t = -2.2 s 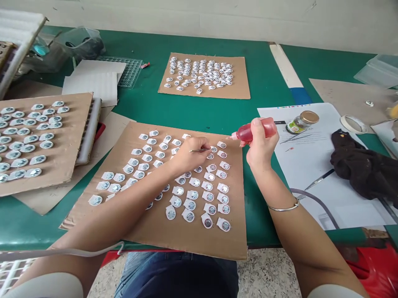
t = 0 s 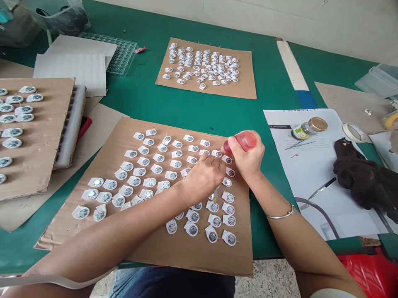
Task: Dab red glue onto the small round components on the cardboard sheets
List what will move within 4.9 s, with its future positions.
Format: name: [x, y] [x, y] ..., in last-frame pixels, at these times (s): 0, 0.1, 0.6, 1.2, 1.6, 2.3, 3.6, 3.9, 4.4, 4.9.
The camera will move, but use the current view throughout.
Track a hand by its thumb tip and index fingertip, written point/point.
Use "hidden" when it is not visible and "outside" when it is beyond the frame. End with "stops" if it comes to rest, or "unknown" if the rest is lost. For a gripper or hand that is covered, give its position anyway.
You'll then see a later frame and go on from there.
red glue squeeze bottle: [241, 143] [241, 143] [243, 142] [244, 144] [253, 145] [248, 145] [246, 149] stops
thin metal pick tool: [218, 187] [217, 187] [216, 186] [211, 173] [208, 168] [209, 169] [203, 162] stops
left hand: [209, 172]/[221, 169] [209, 172]/[220, 170] [209, 173]/[218, 173] [210, 167]/[214, 171] [214, 163]/[215, 168] [210, 165]/[215, 167] [214, 161]/[216, 162] stops
right hand: [228, 138]/[238, 138] [229, 138]/[238, 137] [230, 138]/[240, 137] [228, 143]/[239, 141] [242, 139]/[250, 140] [235, 141]/[245, 140] [231, 145]/[242, 144] [231, 146]/[241, 144] [230, 146]/[240, 144] [228, 147]/[239, 144]

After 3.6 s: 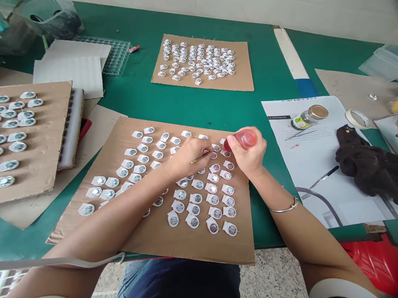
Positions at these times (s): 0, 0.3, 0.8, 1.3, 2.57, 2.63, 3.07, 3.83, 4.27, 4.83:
red glue squeeze bottle: [242, 141] [242, 141] [240, 141] [239, 141] hidden hidden hidden [265, 134] [275, 141] [246, 110]
thin metal pick tool: [201, 156] [201, 156] [199, 154] [200, 154] [49, 154] [50, 153] [53, 154] [52, 154] [51, 169] [185, 154]
large cardboard sheet with rows of round components: [164, 185] [164, 185] [164, 185] [164, 185] [175, 179] [177, 181] [177, 180] [170, 184] [173, 193] [174, 203]
left hand: [212, 154]/[213, 156] [211, 154]/[213, 155] [211, 153]/[214, 154] [210, 153]/[214, 155] [95, 146]/[91, 145] [95, 146]/[90, 146] [98, 149]/[92, 147] [101, 149]/[96, 148] [104, 164]/[99, 159] [201, 154]/[201, 156]

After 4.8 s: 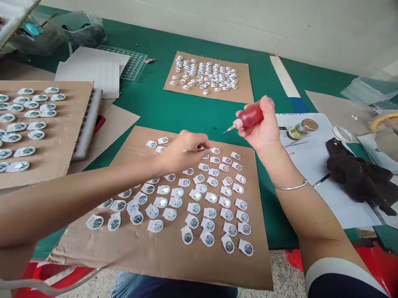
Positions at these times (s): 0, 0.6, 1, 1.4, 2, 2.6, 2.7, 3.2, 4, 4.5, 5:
red glue squeeze bottle: [252, 115] [252, 120] [252, 120] [240, 130] [231, 135] [231, 134] [231, 134] [232, 134] [234, 134] stops
thin metal pick tool: [196, 150] [202, 150] [205, 152] [207, 177] [208, 185] [208, 185] [208, 186] [208, 185] [205, 172] [203, 162] [201, 158]
left hand: [211, 151]/[211, 153] [214, 150]/[215, 153] [214, 151]/[214, 156] [211, 161]/[210, 167] [213, 162]/[211, 168] [213, 162]/[211, 168] [213, 162]/[211, 168] [213, 162]/[211, 168] [210, 159]/[209, 166] [211, 156]/[212, 161] [212, 155]/[215, 159]
right hand: [270, 96]/[250, 107] [254, 105]/[248, 116] [253, 106]/[247, 116] [227, 126]/[232, 129] [217, 134]/[226, 134] [217, 134]/[225, 133] [217, 133]/[226, 133] [219, 132]/[226, 132] [220, 133]/[230, 132] [220, 135]/[230, 133] [220, 137]/[230, 134]

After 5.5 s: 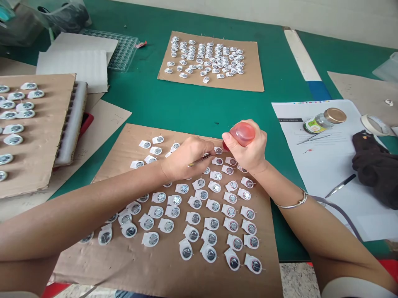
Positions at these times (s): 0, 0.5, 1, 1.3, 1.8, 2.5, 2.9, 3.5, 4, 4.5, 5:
red glue squeeze bottle: [240, 135] [240, 136] [239, 136] [240, 136] [258, 126] [241, 137] [235, 140] stops
thin metal pick tool: [199, 160] [198, 158] [198, 156] [198, 155] [193, 167] [208, 206] [206, 210] [206, 210] [206, 209] stops
left hand: [212, 157]/[215, 162] [212, 157]/[213, 161] [212, 156]/[213, 160] [213, 156]/[214, 159] [208, 165]/[213, 166] [216, 177]/[212, 185] [217, 179]/[212, 186] [216, 179]/[212, 185] [216, 179]/[211, 187] [214, 178]/[211, 187] [213, 177]/[212, 185]
right hand: [222, 136]/[234, 134] [223, 136]/[233, 134] [222, 137]/[232, 134] [224, 134]/[234, 133] [251, 116]/[248, 126] [224, 135]/[231, 137] [217, 140]/[227, 141] [218, 138]/[228, 140] [219, 137]/[230, 139] [220, 136]/[232, 137] [220, 139]/[231, 138]

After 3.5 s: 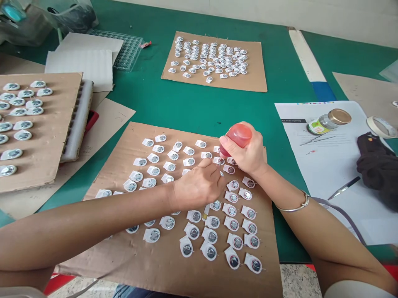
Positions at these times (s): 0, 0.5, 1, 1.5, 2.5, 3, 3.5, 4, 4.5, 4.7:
red glue squeeze bottle: [237, 138] [238, 137] [240, 136] [239, 138] [253, 156] [253, 156] [253, 155] [252, 156] [249, 155] [266, 148]
thin metal pick tool: [207, 208] [207, 207] [207, 206] [206, 205] [202, 169] [202, 168] [201, 167] [201, 164] [202, 163] [201, 159]
left hand: [218, 177]/[214, 184] [217, 178]/[213, 185] [215, 176]/[213, 185] [214, 176]/[213, 184] [217, 167]/[218, 172] [215, 167]/[218, 170] [215, 167]/[218, 170] [214, 165]/[217, 169] stops
right hand: [220, 137]/[231, 139] [222, 135]/[232, 138] [222, 134]/[235, 136] [222, 138]/[233, 138] [236, 154]/[245, 149] [234, 154]/[244, 151] [235, 154]/[245, 152] [233, 154]/[243, 152] [230, 154]/[240, 152] [268, 137]/[261, 143]

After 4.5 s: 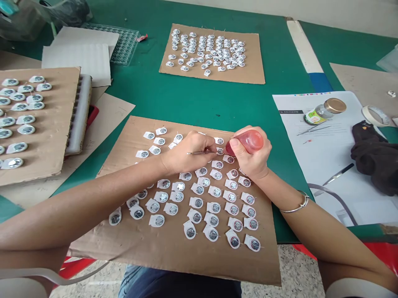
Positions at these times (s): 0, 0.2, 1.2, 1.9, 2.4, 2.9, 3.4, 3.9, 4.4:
red glue squeeze bottle: [246, 142] [262, 134] [245, 142] [238, 147] [238, 146] [240, 144] [243, 146] [245, 148] [245, 149]
thin metal pick tool: [201, 152] [201, 148] [204, 207] [207, 217] [207, 216] [207, 214] [204, 210] [204, 207] [202, 204]
left hand: [213, 154]/[216, 157] [213, 152]/[215, 155] [213, 181]/[209, 189] [218, 183]/[212, 192] [216, 183]/[212, 190] [216, 182]/[212, 190] [213, 179]/[210, 188] [214, 180]/[209, 191] [210, 180]/[207, 190]
right hand: [229, 142]/[238, 140] [264, 123]/[257, 130] [228, 140]/[235, 139] [219, 147]/[228, 146] [220, 146]/[229, 144] [222, 144]/[231, 140] [223, 147]/[234, 142] [222, 152]/[236, 145] [224, 152]/[236, 145]

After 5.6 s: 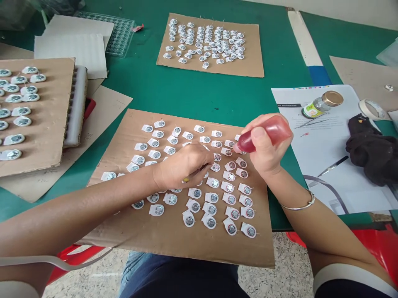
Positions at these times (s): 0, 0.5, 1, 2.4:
red glue squeeze bottle: [262, 135] [244, 142] [242, 142] [256, 134]
thin metal pick tool: [196, 172] [196, 173] [195, 172] [192, 158]
left hand: [209, 165]/[212, 172] [210, 166]/[211, 173] [210, 165]/[209, 173] [205, 160]/[211, 163]
right hand: [248, 131]/[247, 129] [225, 143]/[233, 139] [223, 144]/[232, 139] [249, 127]/[248, 129]

